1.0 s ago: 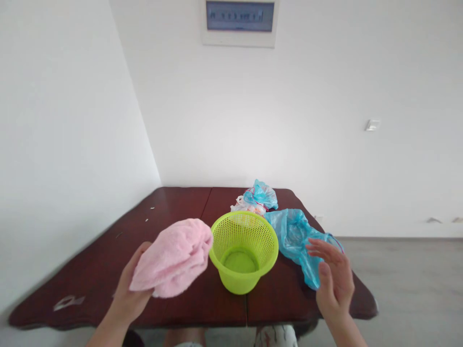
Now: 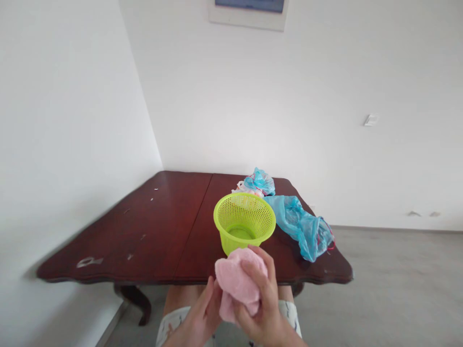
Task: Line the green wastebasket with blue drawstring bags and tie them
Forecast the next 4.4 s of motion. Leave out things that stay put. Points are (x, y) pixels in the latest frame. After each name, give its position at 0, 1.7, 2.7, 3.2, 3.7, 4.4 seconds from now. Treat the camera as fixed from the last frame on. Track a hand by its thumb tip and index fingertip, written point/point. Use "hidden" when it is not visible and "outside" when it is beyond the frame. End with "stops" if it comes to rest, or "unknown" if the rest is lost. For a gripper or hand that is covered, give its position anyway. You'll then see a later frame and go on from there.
pink cloth: (239, 280) (239, 216) (250, 238) (280, 212) (197, 238) (176, 231)
left hand: (215, 278)/(243, 265) (246, 247)/(227, 223) (247, 253)/(226, 228) (246, 250)/(222, 216) unknown
right hand: (240, 294)/(245, 263) (235, 208)/(234, 199) (236, 241)/(230, 238) (277, 213)/(291, 207) (214, 258)/(199, 230) (294, 251)/(296, 244)

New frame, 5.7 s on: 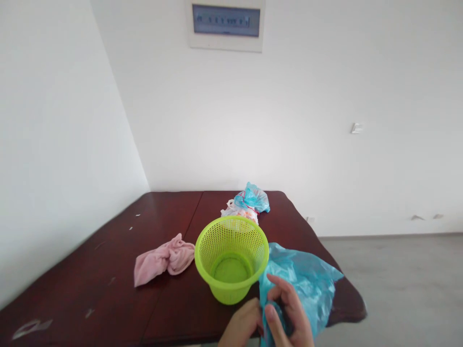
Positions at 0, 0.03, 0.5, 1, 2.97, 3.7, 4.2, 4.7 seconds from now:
blue bag with red drawstring: (300, 287) (301, 289) (294, 341) outside hidden (215, 246) (224, 235) (242, 261)
right hand: (269, 304)/(266, 281) (270, 309)/(266, 285) (261, 344)/(255, 320) (315, 315)/(313, 316) unknown

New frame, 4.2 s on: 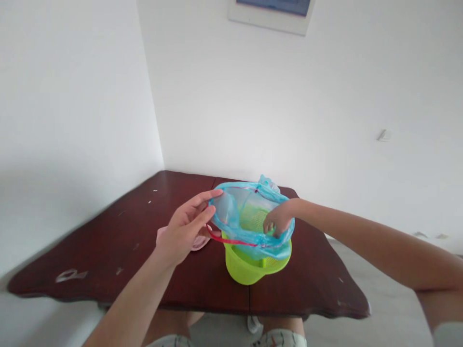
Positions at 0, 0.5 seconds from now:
blue bag with red drawstring: (252, 222) (267, 248)
left hand: (216, 205)/(219, 192) (222, 249)/(227, 227)
right hand: (277, 240)/(267, 232) (304, 270)/(283, 241)

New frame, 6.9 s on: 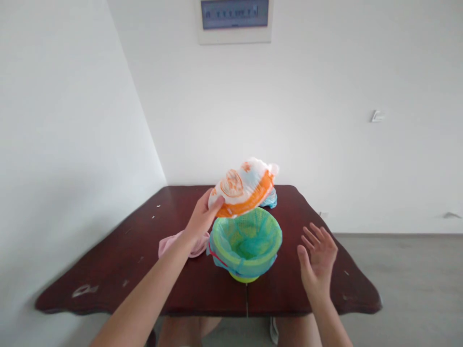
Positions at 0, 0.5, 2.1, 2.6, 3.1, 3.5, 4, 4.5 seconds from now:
white and orange plastic bag: (244, 188) (252, 229) (241, 241) stops
left hand: (225, 199)/(226, 192) (242, 254)/(239, 236) (240, 260)/(232, 256) (242, 264)/(231, 257) (241, 261)/(231, 255) (227, 269)/(216, 252) (230, 271)/(232, 272) (228, 250)/(221, 257)
right hand: (298, 250)/(316, 233) (255, 238)/(257, 223) (245, 250)/(249, 246) (239, 245)/(247, 246) unknown

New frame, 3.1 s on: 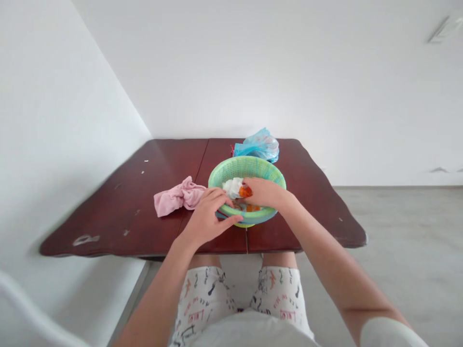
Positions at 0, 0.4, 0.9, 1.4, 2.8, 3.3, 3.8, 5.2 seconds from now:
blue bag with red drawstring: (247, 188) (247, 188) (247, 197) (249, 196) (257, 183) (275, 227) (269, 238) (245, 208)
white and orange plastic bag: (244, 194) (243, 194) (243, 194) (243, 194) (247, 205) (250, 212) (249, 219) (248, 205)
left hand: (244, 216)/(232, 210) (227, 222)/(214, 207) (231, 225)/(234, 225) (229, 205)/(221, 212) (171, 163)/(174, 164) (146, 211)/(208, 199) (178, 211)/(219, 204) (172, 211)/(188, 188)

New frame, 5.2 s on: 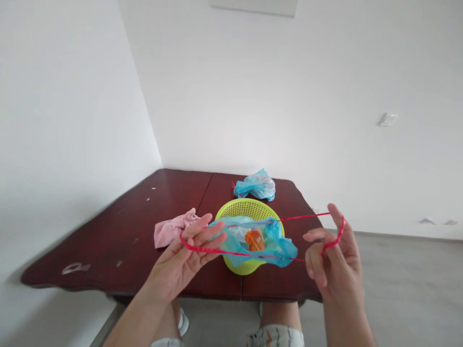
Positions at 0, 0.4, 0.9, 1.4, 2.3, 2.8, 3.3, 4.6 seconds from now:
blue bag with red drawstring: (253, 241) (256, 244) (257, 251) (245, 247) (253, 254) (257, 251) (259, 259) (260, 263)
left hand: (192, 241)/(207, 222) (156, 244)/(191, 223) (198, 237)/(220, 244) (195, 239)/(187, 222) (255, 238)/(236, 181) (305, 321)/(281, 206) unknown
right hand: (328, 232)/(329, 207) (350, 234)/(325, 204) (319, 251)/(303, 250) (336, 250)/(328, 237) (275, 263)/(287, 272) (312, 280)/(314, 297) (284, 257)/(281, 234) (269, 235)/(256, 229)

